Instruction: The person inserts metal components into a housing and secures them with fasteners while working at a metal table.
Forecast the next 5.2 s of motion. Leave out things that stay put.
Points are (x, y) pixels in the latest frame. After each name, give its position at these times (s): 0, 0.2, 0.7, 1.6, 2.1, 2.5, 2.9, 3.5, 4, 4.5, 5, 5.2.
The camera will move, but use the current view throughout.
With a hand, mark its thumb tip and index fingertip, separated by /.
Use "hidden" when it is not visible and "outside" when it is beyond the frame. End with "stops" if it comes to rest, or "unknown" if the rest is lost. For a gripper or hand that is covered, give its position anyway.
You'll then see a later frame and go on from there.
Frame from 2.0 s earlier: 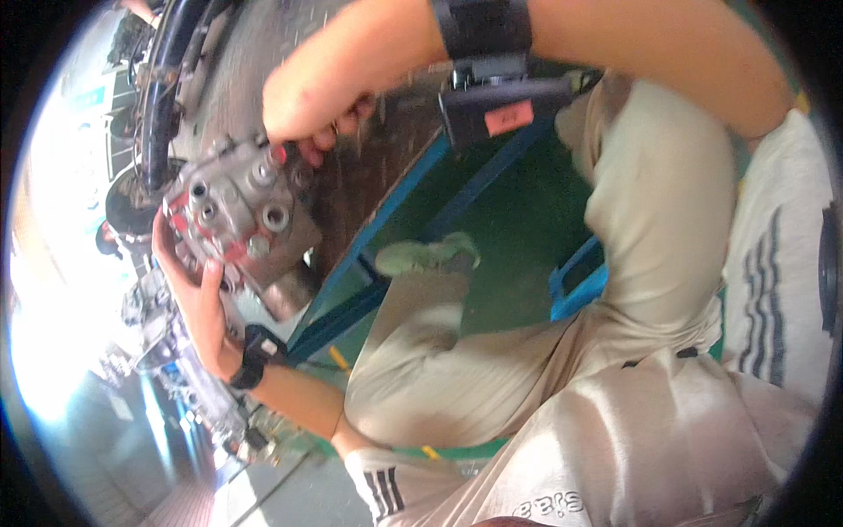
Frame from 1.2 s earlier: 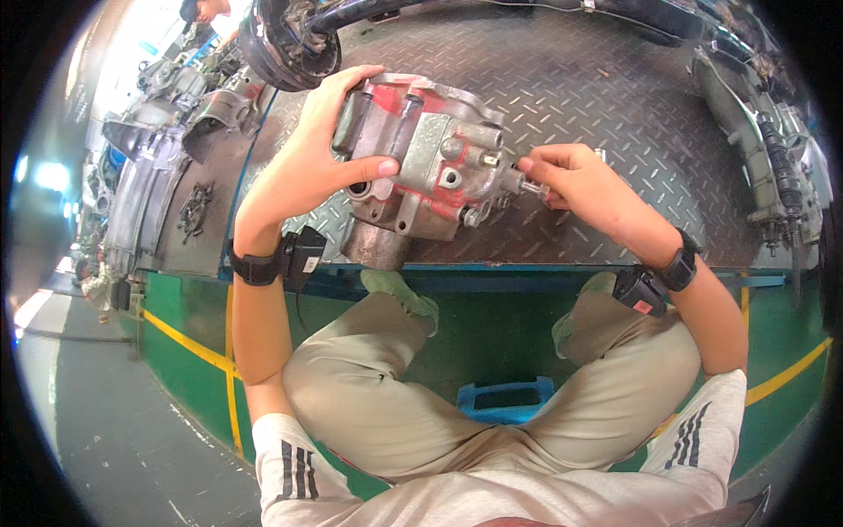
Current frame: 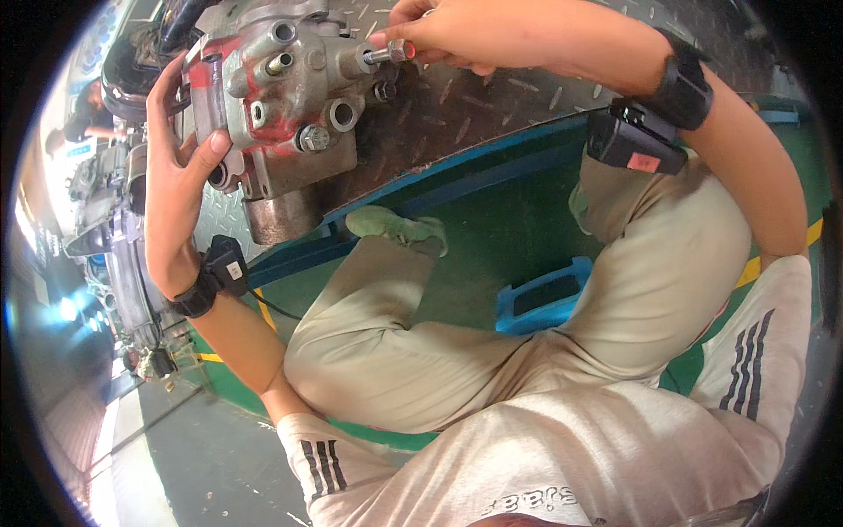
grey metal cover with ports and red paint: (296, 90) (304, 85) (312, 85) (325, 84) (322, 87) (306, 89) (297, 92) (297, 95) (292, 98) stops
chrome socket: hidden (480, 19) (422, 81) (411, 90) (408, 90) (414, 89) (399, 91) (406, 90) (397, 93) (396, 90) (438, 87) hidden
left hand: (228, 127)/(186, 59) (229, 120)/(187, 50) (229, 127)/(188, 59) (240, 122)/(193, 59) (240, 125)/(193, 59) (314, 185)/(290, 18) (314, 150)/(284, 23) (302, 152)/(282, 34) (292, 148)/(271, 28) (303, 149)/(267, 35) (303, 155)/(270, 37) (299, 156)/(271, 43)
right hand: (386, 34)/(411, 57) (449, 65)/(483, 70) (409, 94)/(441, 104) (404, 97)/(432, 114) (404, 93)/(449, 99) (408, 75)/(462, 131) (391, 80)/(449, 129) (415, 107)/(443, 80) (388, 85)/(433, 117) (388, 110)/(411, 78) (428, 92)/(426, 82) (403, 81)/(422, 107)

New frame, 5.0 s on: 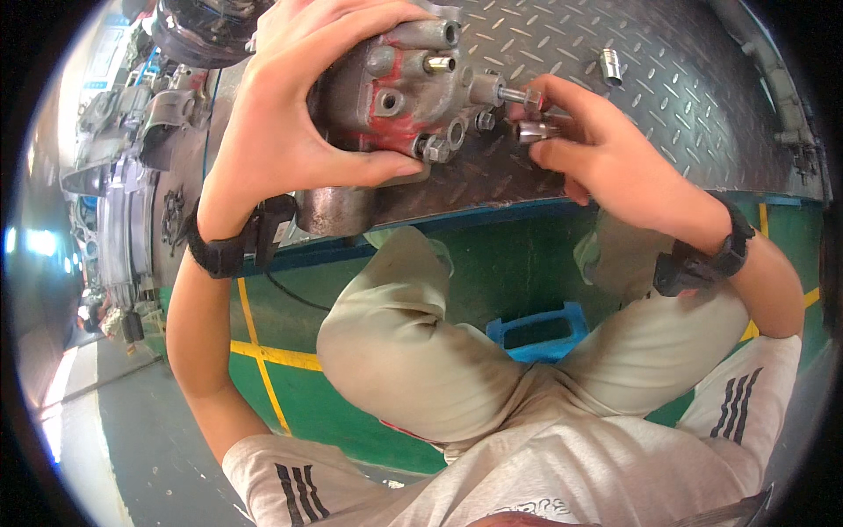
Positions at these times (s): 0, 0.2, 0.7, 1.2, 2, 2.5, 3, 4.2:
large aluminium housing with cylindrical spout: (329, 121) (327, 124) (333, 118) (339, 110) (340, 110) (338, 107) hidden (337, 104)
left hand: (407, 159)/(424, 23) (397, 158)/(417, 29) (409, 147)/(430, 17) (386, 141)/(418, 13) (395, 146)/(423, 21) (387, 145)/(420, 24) unknown
right hand: (529, 135)/(522, 123) (512, 117)/(510, 143) (495, 125)/(514, 132) (487, 132)/(506, 130) (483, 123)/(510, 121) (493, 137)/(511, 132) (484, 127)/(500, 121) (489, 132)/(498, 125)

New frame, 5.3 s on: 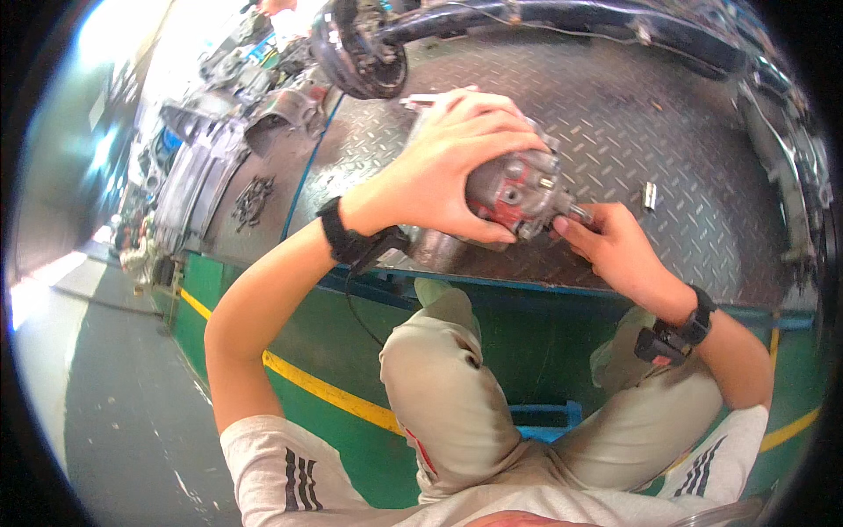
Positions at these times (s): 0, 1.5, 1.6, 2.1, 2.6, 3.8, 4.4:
large aluminium housing with cylindrical spout: (448, 191) (478, 208) (477, 206) (479, 201) (474, 197) (481, 191) (480, 192)
grey metal cover with ports and red paint: (520, 191) (501, 189) (500, 187) (497, 188) (493, 187) (512, 189) (513, 190)
left hand: (500, 231)/(541, 148) (472, 227)/(503, 145) (471, 225)/(501, 144) (480, 228)/(496, 140) (472, 222)/(494, 140) (479, 221)/(524, 146) (483, 219)/(528, 146)
right hand: (557, 227)/(570, 241) (540, 225)/(546, 226) (539, 228)/(547, 233) (532, 228)/(548, 236) (535, 226)/(551, 235) (551, 243)/(559, 234) (551, 237)/(559, 227)

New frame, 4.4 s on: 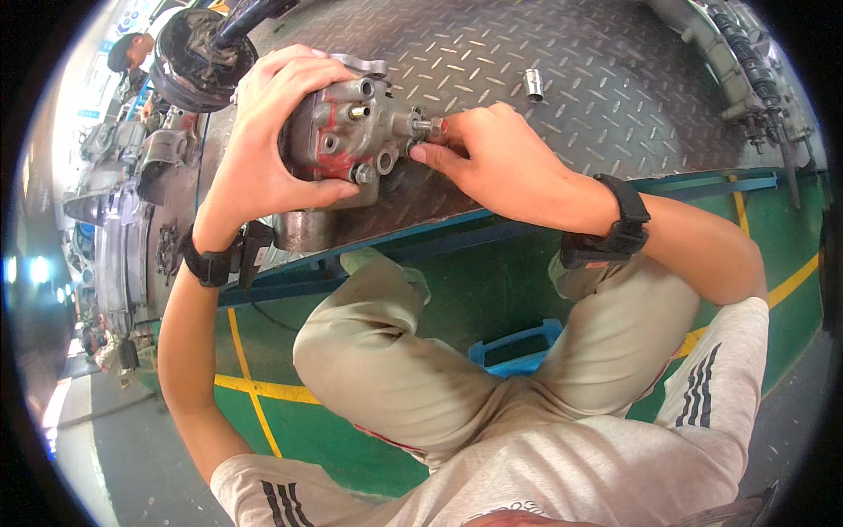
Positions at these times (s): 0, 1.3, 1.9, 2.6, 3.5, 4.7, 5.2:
large aluminium housing with cylindrical spout: (300, 152) (301, 151) (300, 147) (321, 139) (321, 139) (321, 139) (347, 122)
grey metal cover with ports and red paint: (353, 132) (351, 133) (344, 133) (388, 125) (520, 131) (544, 130) (533, 129)
dark hex bolt: (412, 149) (420, 151) (414, 150) (454, 144) (582, 144) hidden hidden
left hand: (338, 176)/(348, 79) (343, 178)/(350, 78) (338, 178)/(346, 79) (365, 178)/(384, 66) (512, 190)/(466, 97) (458, 252)/(476, 140) (363, 216)/(295, 183)
right hand: (425, 164)/(437, 150) (432, 166)/(438, 152) (423, 166)/(434, 116) (447, 159)/(458, 120) (586, 172)/(573, 113) (586, 151)/(564, 92) (590, 147)/(554, 86)

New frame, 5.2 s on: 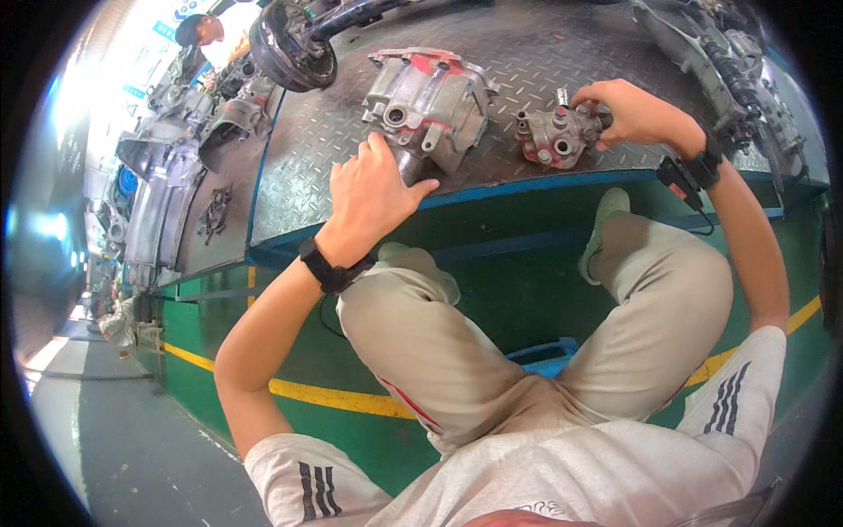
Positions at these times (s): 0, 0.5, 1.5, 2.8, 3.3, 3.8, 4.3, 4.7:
large aluminium housing with cylindrical spout: (424, 108) (404, 90) (418, 81) (422, 80) (424, 85) (467, 103) (479, 88) (481, 92)
left hand: (424, 183)/(374, 148) (385, 145)/(364, 135) (401, 107)/(408, 125) (396, 96)/(398, 103) (410, 99)/(388, 88) (459, 144)/(412, 68) (468, 140)/(429, 35) (472, 82)/(460, 19)

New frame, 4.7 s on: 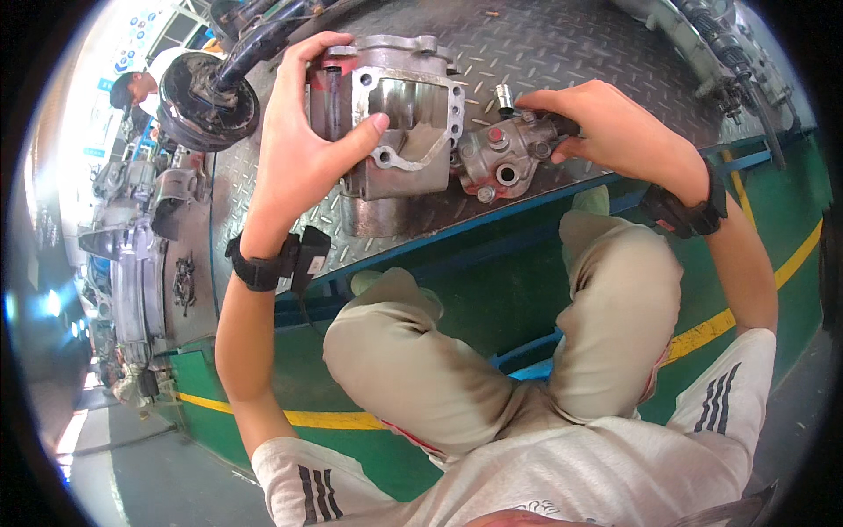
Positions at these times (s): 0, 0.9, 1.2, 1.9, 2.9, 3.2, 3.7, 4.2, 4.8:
large aluminium housing with cylindrical spout: (393, 129) (348, 143) (350, 140) (349, 128) (370, 133) (348, 138) (335, 133) (340, 130) (328, 164)
grey metal cover with ports and red paint: (501, 158) (496, 160) (497, 160) (497, 160) (497, 160) (514, 153) (512, 157) (479, 83) (333, 89)
dark hex bolt: (540, 152) (536, 152) (537, 153) (537, 153) (553, 147) (556, 146) (553, 150) (556, 90) (391, 62)
left hand: (377, 120)/(343, 38) (308, 118)/(269, 74) (311, 120)/(270, 74) (247, 153)/(239, 88) (351, 122)/(301, 49) (296, 128)/(258, 78) (289, 134)/(241, 101) (281, 133)/(249, 93) (210, 149)/(245, 90)
right hand: (558, 149)/(527, 103) (562, 130)/(531, 92) (538, 42)/(574, 55) (525, 126)/(526, 90) (552, 146)/(518, 99) (585, 144)/(558, 104) (568, 157)/(565, 127) (562, 97)/(540, 69) (402, 82)/(410, 54)

